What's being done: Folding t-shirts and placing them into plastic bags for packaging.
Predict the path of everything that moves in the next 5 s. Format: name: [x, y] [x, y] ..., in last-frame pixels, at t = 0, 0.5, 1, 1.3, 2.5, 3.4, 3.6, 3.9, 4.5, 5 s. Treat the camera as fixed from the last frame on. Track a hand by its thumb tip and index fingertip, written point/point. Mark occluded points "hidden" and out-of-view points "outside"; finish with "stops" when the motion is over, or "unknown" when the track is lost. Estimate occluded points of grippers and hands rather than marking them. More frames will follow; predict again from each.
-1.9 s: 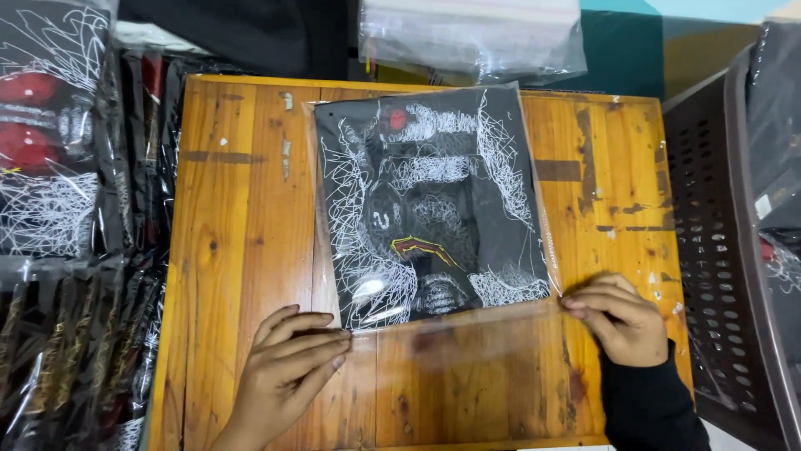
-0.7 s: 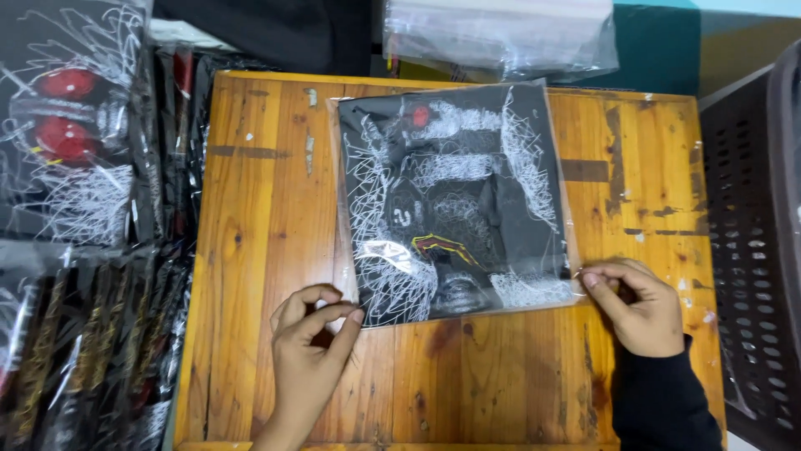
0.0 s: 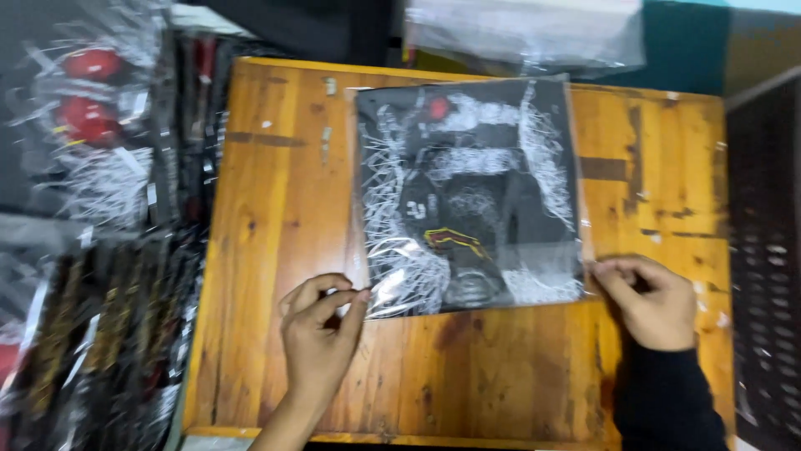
black printed t-shirt in sealed plastic bag: [468, 197] [465, 197] [471, 197] [466, 193] [459, 243] [447, 244] [446, 238] [447, 239] [442, 237] [457, 238]
left hand: [368, 295]/[365, 302] [368, 296]/[365, 299] [406, 311]/[394, 259] [437, 310]/[428, 240] [439, 385]/[406, 354] [353, 220]/[323, 176] [438, 194]/[425, 129] [453, 174]/[429, 110] [378, 132]/[380, 84] [390, 246]/[360, 217]
right hand: [597, 269]/[598, 267] [590, 268]/[590, 266] [569, 281]/[578, 248] [506, 292]/[510, 233] [481, 334]/[455, 306] [541, 251]/[565, 221] [481, 202]/[514, 148] [471, 189]/[503, 142] [510, 182]/[537, 140] [549, 267]/[593, 237]

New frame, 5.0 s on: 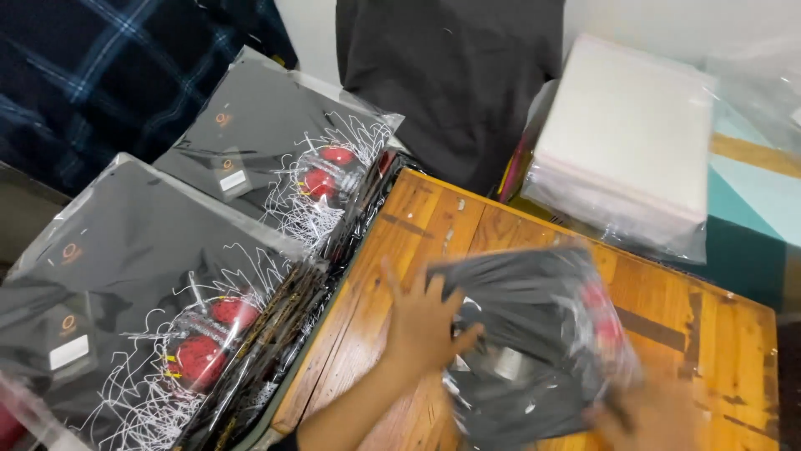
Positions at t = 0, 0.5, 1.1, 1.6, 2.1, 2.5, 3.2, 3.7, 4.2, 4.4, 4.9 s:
black printed t-shirt in sealed plastic bag: [526, 345] [534, 340] [551, 346] [524, 231] [295, 128] [292, 143] [300, 147] [289, 155] stops
left hand: [485, 330]/[462, 302] [493, 268]/[494, 237] [495, 285]/[495, 274] [449, 159]/[457, 166] [208, 89]/[202, 69] [211, 110]/[202, 122] [200, 106]/[184, 131] [204, 84]/[193, 84] [440, 288]/[457, 251] [491, 273]/[500, 228] [499, 268]/[502, 222]
right hand: [599, 398]/[643, 383] [566, 402]/[631, 375] [643, 389]/[662, 391] [601, 319]/[597, 301] [366, 171]/[382, 164] [345, 193]/[372, 167] [315, 220]/[350, 192] [398, 255]/[416, 226] [610, 351]/[653, 325] [622, 352]/[661, 327] [643, 370]/[673, 342]

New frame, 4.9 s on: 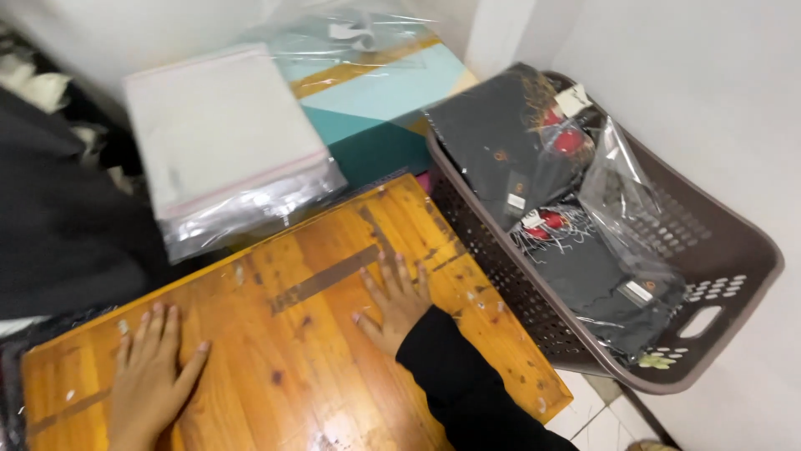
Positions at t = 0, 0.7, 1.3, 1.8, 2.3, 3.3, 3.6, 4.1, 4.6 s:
folded black t-shirt with red and white print: [595, 269] [585, 274] [626, 247] [664, 237] [562, 299] [277, 417] [280, 410] [274, 403] [265, 408]
clear plastic bag with 5XL label: [595, 269] [585, 274] [625, 251] [664, 237] [562, 299] [280, 415] [283, 408] [277, 400] [268, 405]
left hand: [204, 348]/[172, 308] [512, 273]/[509, 260] [580, 266]/[578, 252] [559, 256]/[579, 222] [461, 280]/[505, 265] outside/[186, 440] [205, 376]/[173, 340] [184, 382]/[161, 342] [184, 382]/[166, 355]
right hand: [354, 314]/[363, 268] [593, 346]/[594, 312] [626, 288]/[627, 288] [747, 263]/[732, 258] [622, 413]/[619, 381] [374, 347]/[376, 316] [352, 339]/[363, 331] [370, 331]/[357, 327] [376, 344]/[351, 330]

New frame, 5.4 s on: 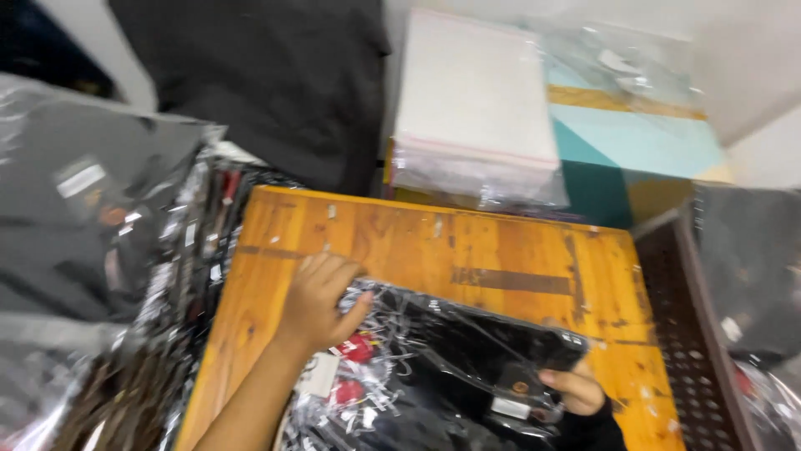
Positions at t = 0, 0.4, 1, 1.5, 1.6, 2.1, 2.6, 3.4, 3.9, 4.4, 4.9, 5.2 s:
folded black t-shirt with red and white print: [432, 382] [457, 374] [476, 370] [468, 361] [468, 362] [476, 348] [499, 337] [473, 338] [456, 353] [460, 356] [471, 357] [476, 359]
clear plastic bag with 5XL label: [432, 382] [457, 374] [476, 370] [469, 361] [468, 362] [476, 348] [492, 337] [473, 341] [465, 356] [467, 364] [471, 358] [480, 359]
left hand: [371, 291]/[363, 277] [330, 285]/[357, 273] [316, 252]/[378, 286] [362, 320]/[380, 308] [364, 326]/[382, 312] [345, 287]/[350, 279] [344, 312]/[352, 245] [330, 282]/[351, 279] [328, 407]/[337, 315] [322, 407]/[313, 331] [365, 343]/[378, 304] [396, 341]/[404, 294]
right hand: [545, 376]/[533, 337] [580, 365]/[555, 359] [590, 347]/[563, 346] [590, 338]/[559, 344] [590, 338]/[560, 342] [600, 334]/[582, 321] [609, 327]/[582, 322] [568, 328]/[575, 306] [574, 300]/[569, 293] [573, 301]/[572, 288] [573, 379]/[568, 378] [594, 376]/[589, 369]

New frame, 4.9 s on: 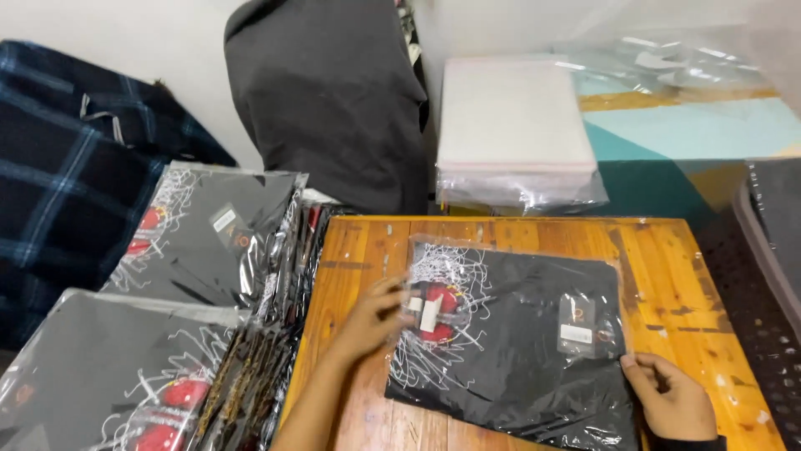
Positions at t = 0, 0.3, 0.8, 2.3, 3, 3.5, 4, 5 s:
folded black t-shirt with red and white print: [513, 341] [519, 342] [531, 338] [413, 334] stops
clear plastic bag with 5XL label: [513, 341] [523, 342] [543, 338] hidden [560, 315] [505, 353] [503, 337] [519, 366]
left hand: [414, 324]/[422, 293] [437, 320]/[444, 284] [438, 298]/[418, 297] [388, 300]/[364, 272] [458, 315]/[469, 299] [439, 325]/[444, 312] [410, 334]/[426, 312] [406, 333]/[375, 284]
right hand: [627, 363]/[626, 366] [653, 362]/[648, 356] [677, 347]/[666, 350] unknown

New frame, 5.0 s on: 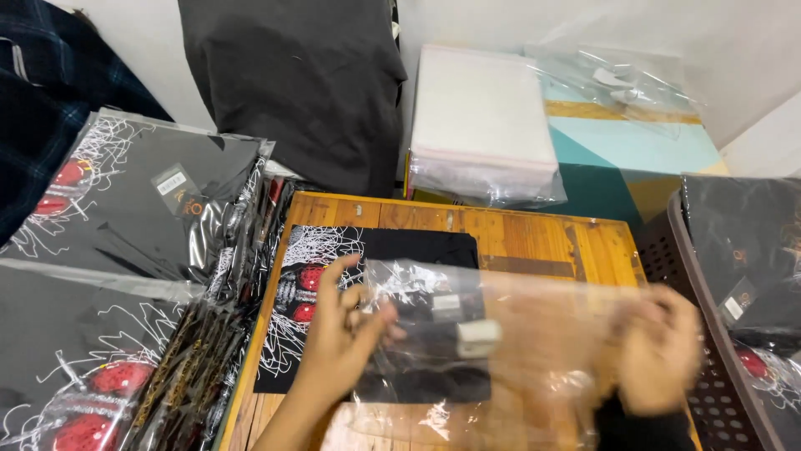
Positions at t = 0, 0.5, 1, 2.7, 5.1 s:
clear plastic bag with 5XL label: [494, 351] [448, 320] [438, 315] outside hidden
left hand: [391, 314]/[359, 262] [449, 342]/[435, 283] [442, 337]/[431, 282] outside unknown
right hand: [651, 312]/[648, 305] [490, 339]/[489, 292] [483, 336]/[484, 295] outside [347, 434]/[345, 412]

